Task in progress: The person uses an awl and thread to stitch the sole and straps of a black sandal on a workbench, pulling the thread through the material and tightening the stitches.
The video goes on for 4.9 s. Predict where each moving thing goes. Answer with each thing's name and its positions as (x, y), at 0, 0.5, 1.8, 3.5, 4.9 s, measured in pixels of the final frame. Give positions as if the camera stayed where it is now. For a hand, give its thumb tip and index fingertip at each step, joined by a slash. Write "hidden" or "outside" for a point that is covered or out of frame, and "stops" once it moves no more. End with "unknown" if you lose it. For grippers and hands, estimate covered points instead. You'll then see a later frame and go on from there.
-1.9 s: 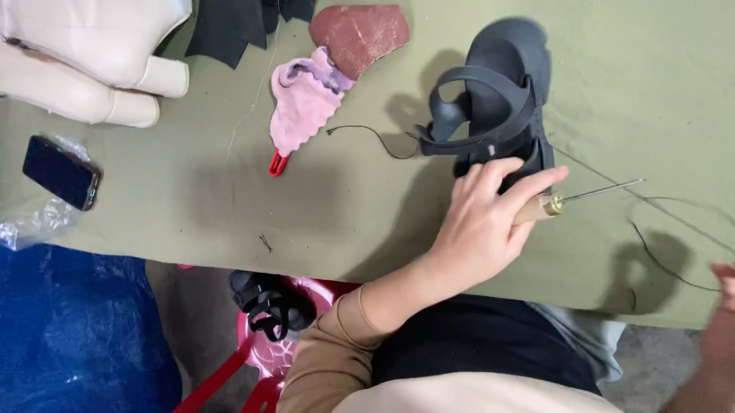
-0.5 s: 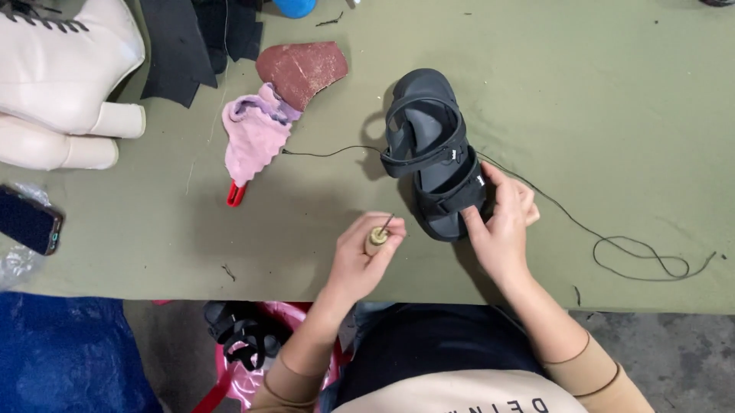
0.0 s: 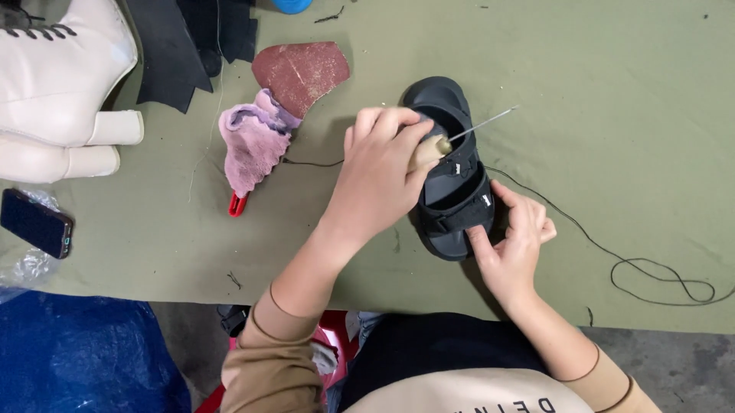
black strapped sandal: (448, 170) (452, 166) (450, 178) (437, 180) (427, 196)
wooden-handled awl: (443, 145) (475, 100) (414, 189) (442, 198) (357, 96)
left hand: (431, 160)/(428, 129) (461, 128)/(426, 129) (420, 186)/(419, 181) (433, 186)/(427, 181) (391, 118)/(383, 121)
right hand: (463, 220)/(493, 187) (467, 217)/(498, 185) (642, 243)/(642, 230) unknown

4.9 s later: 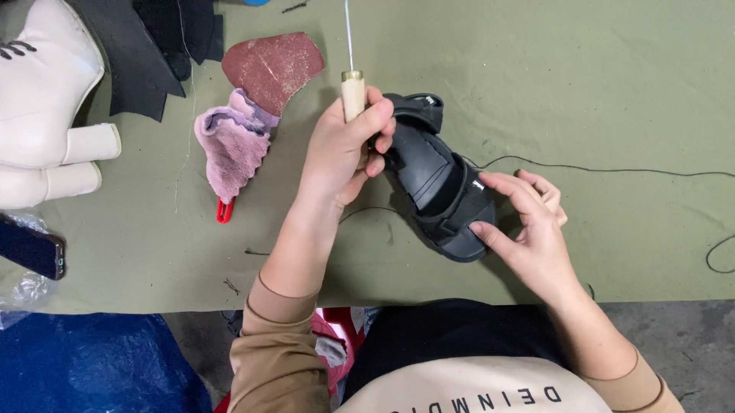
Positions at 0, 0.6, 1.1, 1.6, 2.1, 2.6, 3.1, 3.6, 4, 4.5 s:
black strapped sandal: (434, 178) (433, 182) (427, 183) (417, 184) (407, 179) (402, 170) (400, 173) stops
wooden-handled awl: (353, 78) (370, 75) (409, 83) (417, 87) (397, 96) (353, 234) (382, 210) stops
left hand: (391, 99)/(382, 103) (404, 103)/(395, 104) (431, 115)/(420, 117) (437, 119)/(424, 121) (423, 129)/(411, 125) (355, 250)/(343, 204) (375, 223)/(383, 194) stops
right hand: (473, 230)/(483, 183) (473, 232)/(482, 187) (459, 234)/(475, 193) (481, 221)/(482, 172) (443, 190)/(445, 161) (420, 188)/(430, 133) (413, 188)/(426, 132) stops

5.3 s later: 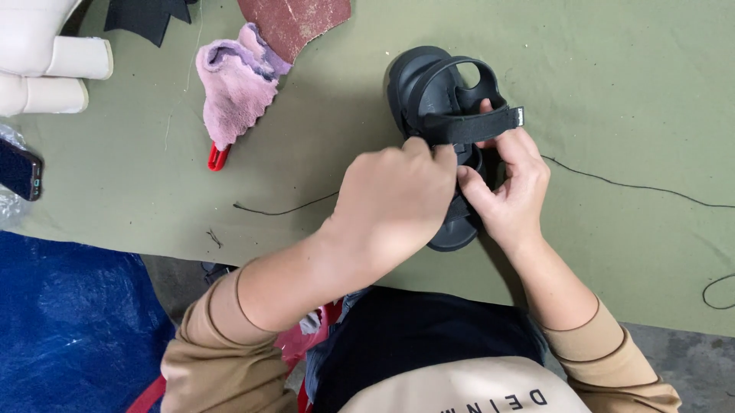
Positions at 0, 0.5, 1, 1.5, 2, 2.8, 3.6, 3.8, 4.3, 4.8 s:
black strapped sandal: (448, 140) (461, 152) (448, 156) (430, 156) (430, 152) (429, 142) (430, 146) (432, 147) (437, 142) (436, 141)
wooden-handled awl: hidden hidden (426, 190) (397, 209) (417, 194) (422, 183) (427, 192) (423, 194) (417, 198) (421, 201)
left hand: (424, 164)/(432, 169) (441, 160)/(454, 190) (408, 214)/(419, 179) (386, 225)/(396, 193) (402, 207)/(413, 185) (404, 197)/(417, 173) (421, 207)/(414, 185) (414, 211)/(406, 199) (410, 216)/(390, 213) (418, 218)/(396, 215)
right hand: (458, 172)/(472, 133) (478, 170)/(478, 141) (470, 166)/(476, 128) (501, 190)/(492, 162) (467, 217)/(490, 176) (465, 214)/(486, 174) (466, 216)/(486, 177) (464, 216)/(488, 177) (471, 220)/(483, 181) (476, 212)/(479, 184)

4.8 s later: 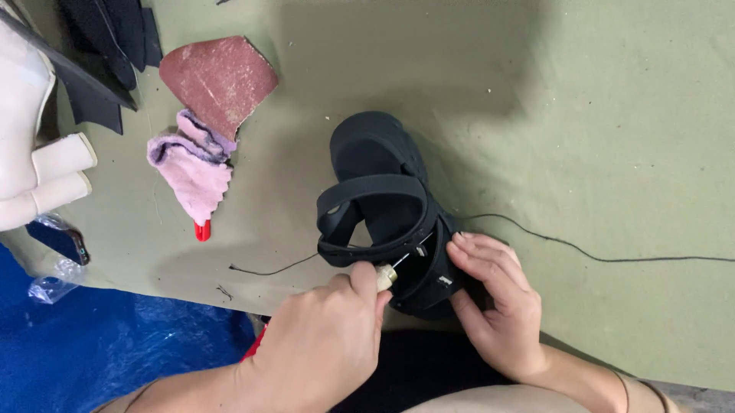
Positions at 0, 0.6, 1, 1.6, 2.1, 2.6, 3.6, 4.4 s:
black strapped sandal: (388, 215) (379, 215) (374, 215) (375, 216) (375, 218) (376, 218) (379, 219) (412, 221)
wooden-handled awl: (386, 274) (376, 280) (371, 280) (373, 281) (373, 281) (376, 279) (374, 280) (404, 268)
left hand: (382, 297)/(357, 298) (373, 304)/(348, 296) (366, 305)/(344, 296) (368, 301)/(346, 292) (367, 301)/(349, 289) (370, 298)/(353, 286) (370, 299)/(355, 280) (386, 289)/(360, 285)
right hand: (454, 277)/(451, 250) (443, 278)/(439, 252) (441, 280)/(434, 252) (441, 282)/(434, 254) (448, 284)/(435, 254) (449, 281)/(436, 256) (451, 282)/(438, 254) (468, 287)/(467, 255)

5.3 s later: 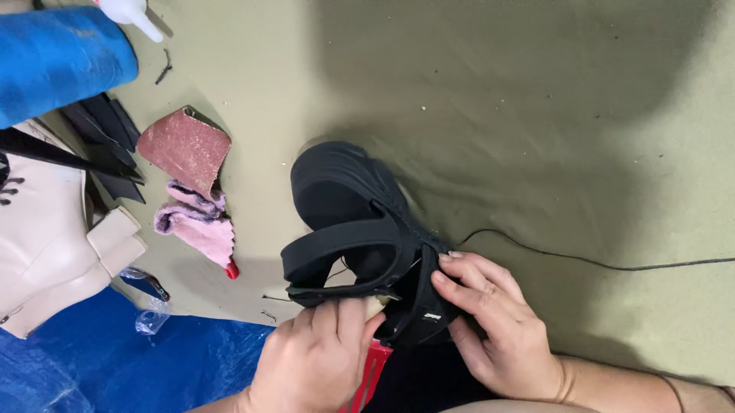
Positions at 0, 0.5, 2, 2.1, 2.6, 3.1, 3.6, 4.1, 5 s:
black strapped sandal: (367, 243) (365, 247) (364, 252) (363, 254) (364, 253) (368, 251) (381, 249) (371, 225) (389, 220)
wooden-handled awl: (377, 303) (375, 310) (375, 303) (378, 304) (381, 306) (384, 305) (383, 292) (380, 273) (382, 272)
left hand: (382, 318)/(352, 313) (378, 323)/(363, 309) (380, 322)/(368, 312) (378, 312)/(367, 344) (382, 328)/(363, 340) (388, 324)/(377, 309) (380, 308)/(386, 283) (380, 290)/(360, 272) (379, 285)/(377, 253)
right hand: (462, 309)/(440, 280) (463, 310)/(437, 281) (458, 316)/(436, 288) (458, 319)/(435, 291) (466, 315)/(436, 293) (464, 316)/(438, 293) (467, 365)/(463, 368) (470, 340)/(478, 354) (462, 340)/(472, 358)

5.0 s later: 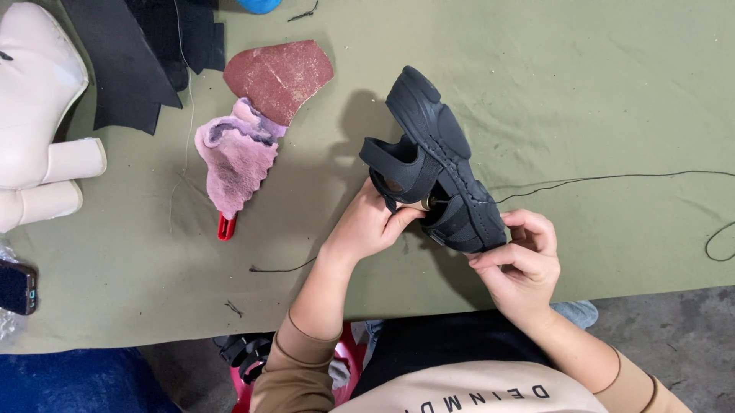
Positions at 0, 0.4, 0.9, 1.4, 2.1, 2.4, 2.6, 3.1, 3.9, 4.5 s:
long black thread: (591, 178) (591, 178) (591, 178) (591, 178) (591, 178) (591, 178) (591, 178) (536, 199) (577, 141) (597, 137)
left hand: (423, 209)/(420, 193) (421, 211)/(421, 193) (422, 213)/(422, 193) (420, 214)/(420, 199) (423, 216)/(417, 199) (420, 216)/(418, 197) (417, 215)/(418, 201) (416, 213)/(420, 217) (416, 209)/(422, 209) (418, 211)/(425, 200)
right hand: (469, 250)/(476, 259) (468, 252)/(476, 261) (468, 252)/(476, 263) (471, 254)/(479, 265) (471, 261)/(478, 270) (471, 260)/(479, 266) (517, 249)/(518, 252) (541, 210)/(527, 213) (657, 108)/(640, 127) outside

